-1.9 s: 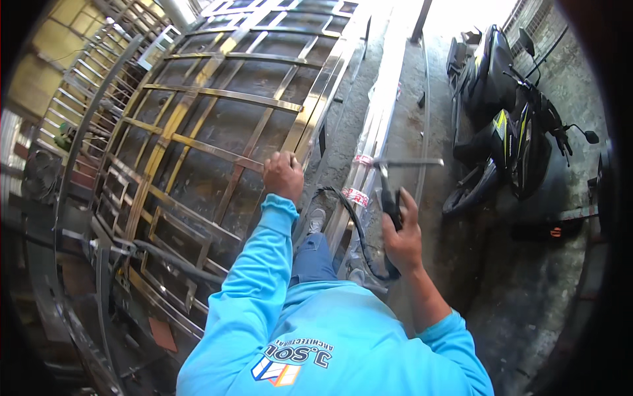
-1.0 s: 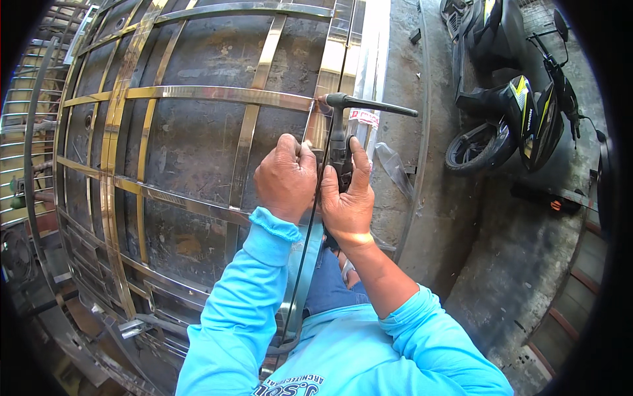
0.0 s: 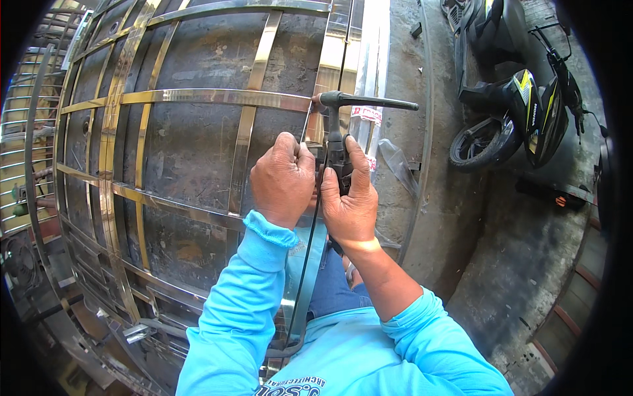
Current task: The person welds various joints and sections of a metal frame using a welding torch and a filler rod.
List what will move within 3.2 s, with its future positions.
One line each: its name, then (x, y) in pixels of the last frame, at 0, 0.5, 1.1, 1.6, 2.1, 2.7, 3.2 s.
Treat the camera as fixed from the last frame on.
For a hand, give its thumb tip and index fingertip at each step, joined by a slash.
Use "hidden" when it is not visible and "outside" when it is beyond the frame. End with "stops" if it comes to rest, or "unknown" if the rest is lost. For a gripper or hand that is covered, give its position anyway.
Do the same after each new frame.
thin metal filler rod: (304, 130) (304, 129) (304, 129) (288, 114) (272, 107) (263, 93) (266, 95)
right hand: (328, 173)/(352, 135) (329, 173)/(356, 135) (328, 173)/(348, 138) (325, 172)/(353, 140) (322, 173)/(338, 140) (326, 172)/(342, 141) (328, 170)/(344, 138)

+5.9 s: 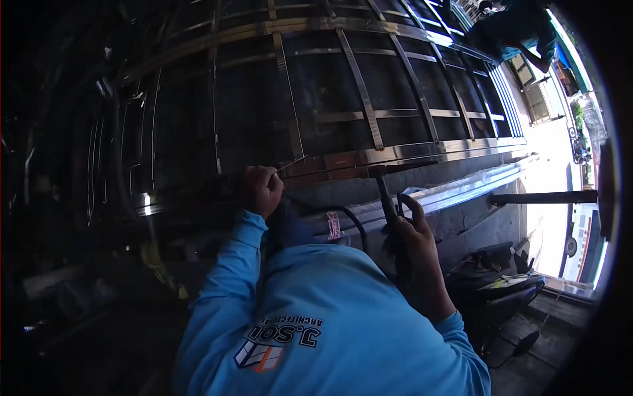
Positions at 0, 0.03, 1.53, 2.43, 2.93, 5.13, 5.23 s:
black TIG welding torch with hose: (390, 209) (386, 210) (329, 188) (332, 185) (512, 190) hidden outside
thin metal filler rod: (290, 163) (286, 166) (281, 173) (281, 171) (280, 184) hidden hidden
left hand: (275, 177)/(275, 174) (274, 177)/(274, 174) (264, 185)/(268, 176) (263, 184)/(267, 176) (268, 205)/(267, 198) (354, 224)/(344, 224) (360, 192)/(349, 188)
right hand: (404, 214)/(408, 194) (396, 220)/(399, 199) (334, 206)/(338, 180) (337, 206)/(343, 178) (514, 205)/(526, 187) unknown

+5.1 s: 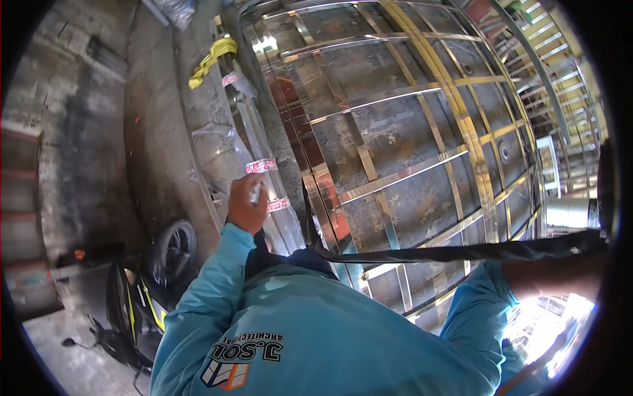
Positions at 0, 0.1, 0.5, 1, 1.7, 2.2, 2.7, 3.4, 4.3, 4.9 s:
black TIG welding torch with hose: hidden (587, 165) (366, 128) (349, 134) (346, 135) stops
left hand: (263, 188)/(262, 176) (296, 186)/(297, 171) (336, 169)/(336, 155) (331, 179)/(338, 160) (332, 173)/(335, 155) (331, 176)/(334, 156) unknown

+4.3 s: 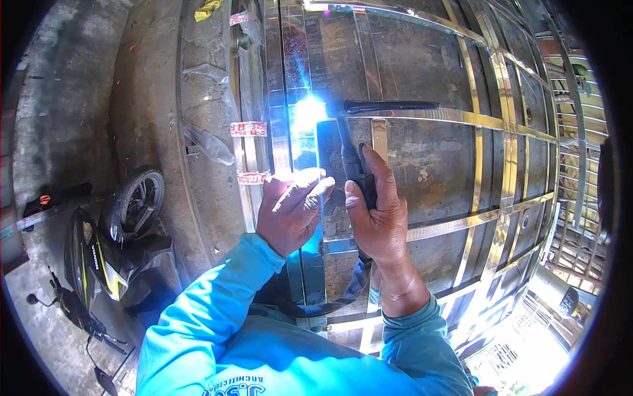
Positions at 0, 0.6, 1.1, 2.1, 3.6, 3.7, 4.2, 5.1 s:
black TIG welding torch with hose: (352, 156) (356, 157) (357, 158) (357, 159) (206, 225) (143, 187) (83, 111) outside
left hand: (322, 201)/(333, 183) (321, 204)/(332, 181) (322, 198)/(332, 180) (322, 200)/(331, 178) (183, 199)/(183, 194) (175, 200)/(175, 195) (152, 143)/(153, 137) outside
right hand: (351, 188)/(366, 149) (355, 188)/(370, 151) (355, 188)/(372, 151) (356, 193)/(373, 154) (213, 255)/(236, 215) (141, 215)/(171, 174) (75, 130)/(100, 87) outside

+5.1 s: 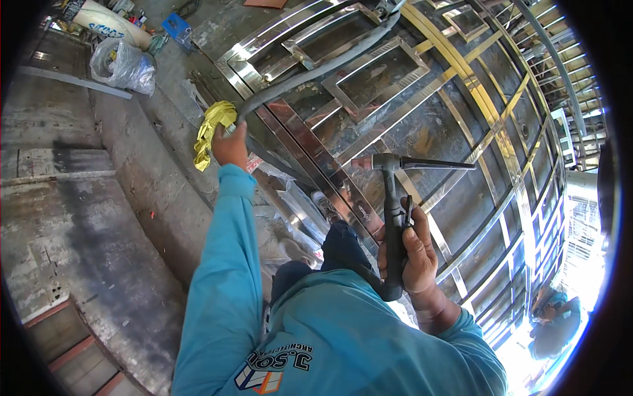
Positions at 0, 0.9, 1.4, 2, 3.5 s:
black TIG welding torch with hose: (394, 213) hidden (424, 60) (359, 129) (352, 134)
left hand: (242, 121)/(224, 121) (231, 226)/(229, 219) (344, 170)/(344, 155) (344, 172)/(343, 155) (344, 177)/(347, 159)

